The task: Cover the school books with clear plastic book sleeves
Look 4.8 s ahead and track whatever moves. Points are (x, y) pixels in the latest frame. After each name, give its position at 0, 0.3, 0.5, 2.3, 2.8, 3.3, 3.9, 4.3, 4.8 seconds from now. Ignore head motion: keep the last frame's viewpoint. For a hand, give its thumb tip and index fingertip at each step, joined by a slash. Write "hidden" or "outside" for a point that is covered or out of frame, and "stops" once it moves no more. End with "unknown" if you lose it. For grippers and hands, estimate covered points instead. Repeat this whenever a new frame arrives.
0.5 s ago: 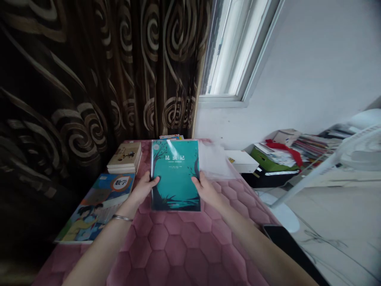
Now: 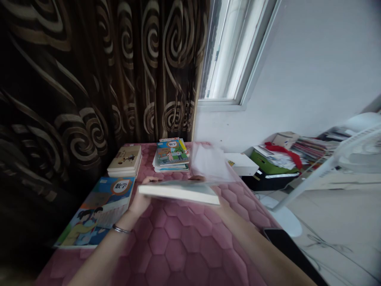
teal green book: (179, 191) (176, 190) (176, 203) (176, 185) (135, 199) (109, 210) (110, 211) (108, 211) (112, 211)

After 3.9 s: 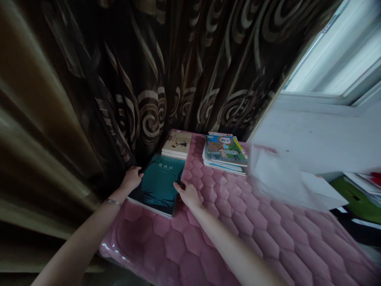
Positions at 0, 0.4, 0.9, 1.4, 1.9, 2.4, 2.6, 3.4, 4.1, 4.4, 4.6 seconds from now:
clear plastic book sleeve: hidden hidden hidden hidden hidden (293, 172) (287, 171) (277, 195) (252, 219) (253, 218) (248, 214)
left hand: (142, 174)/(142, 169) (140, 178)/(140, 173) (140, 179)/(141, 174) (137, 180)/(142, 171) (215, 198)/(217, 192) (216, 196)/(217, 190) (215, 196)/(216, 191) (214, 190)/(216, 187) (220, 201)/(218, 189) (220, 202)/(218, 189) (223, 195)/(221, 190)
right hand: (175, 183)/(176, 186) (163, 213)/(173, 188) (164, 218)/(170, 190) (168, 223)/(172, 192) (253, 210)/(243, 204) (270, 177)/(266, 174) (264, 171)/(265, 167) (259, 205)/(249, 200) (288, 210)/(285, 217) (281, 210)/(280, 220) (285, 207)/(262, 203)

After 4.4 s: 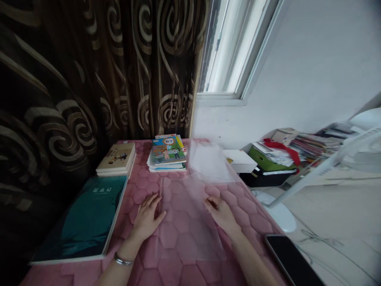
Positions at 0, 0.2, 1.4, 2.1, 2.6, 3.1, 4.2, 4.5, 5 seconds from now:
math textbook with two children on a blue-green cover: (167, 151) (167, 151) (167, 151) (167, 151) (167, 151) (167, 151) (172, 206) (175, 208) (187, 209)
clear plastic book sleeve: (188, 216) (179, 216) (184, 221) (190, 220) (185, 218) (183, 213) (189, 229) (189, 227) (189, 224)
left hand: (162, 211)/(160, 197) (159, 205)/(161, 199) (135, 209)/(132, 197) (161, 220)/(164, 203) (162, 222)/(164, 203) (162, 221)/(164, 203) (149, 204)/(150, 210) (152, 204)/(153, 209) (170, 229)/(169, 207)
right hand: (204, 199)/(206, 207) (200, 198)/(190, 199) (220, 202)/(215, 197) (218, 198)/(216, 200) (173, 163)/(169, 159) (171, 163)/(167, 161) unknown

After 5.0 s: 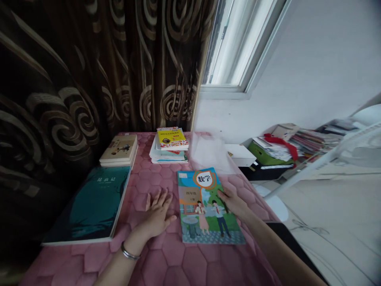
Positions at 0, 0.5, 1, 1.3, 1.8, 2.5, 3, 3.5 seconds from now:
math textbook with two children on a blue-green cover: (188, 198) (200, 199) stops
left hand: (173, 216)/(172, 196) (170, 216)/(168, 195) (182, 224)/(178, 200) (182, 226)/(179, 200) (182, 228)/(180, 202) (184, 231)/(181, 202) (185, 228)/(179, 201) (184, 228)/(179, 201)

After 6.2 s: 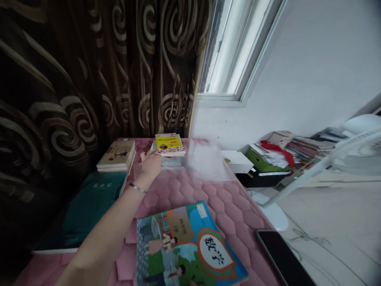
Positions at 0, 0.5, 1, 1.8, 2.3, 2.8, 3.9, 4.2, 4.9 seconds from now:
math textbook with two children on a blue-green cover: hidden hidden (174, 241) (175, 245) (175, 244) (173, 241) (176, 230) (174, 228) (176, 226)
clear plastic book sleeve: (167, 187) (172, 187) (170, 193) (170, 193) (170, 193) (170, 193) (168, 179) stops
left hand: (159, 162)/(161, 164) (165, 163)/(167, 165) (161, 224)/(166, 207) (158, 258)/(164, 230) outside/(161, 247) (145, 218)/(143, 223) (145, 182)/(144, 174) unknown

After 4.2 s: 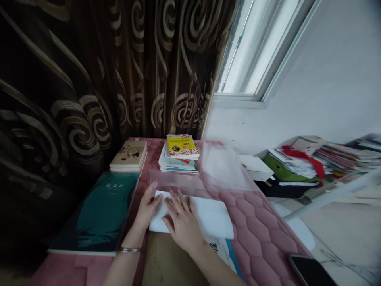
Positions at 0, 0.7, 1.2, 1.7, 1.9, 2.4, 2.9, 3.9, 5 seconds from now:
right hand: (166, 216)/(164, 199) (207, 186)/(209, 185) (218, 192)/(216, 185) (216, 197)/(212, 188) (216, 194)/(211, 188) (175, 228)/(170, 206) (180, 215)/(179, 202) (168, 231)/(165, 207) (168, 225)/(166, 203)

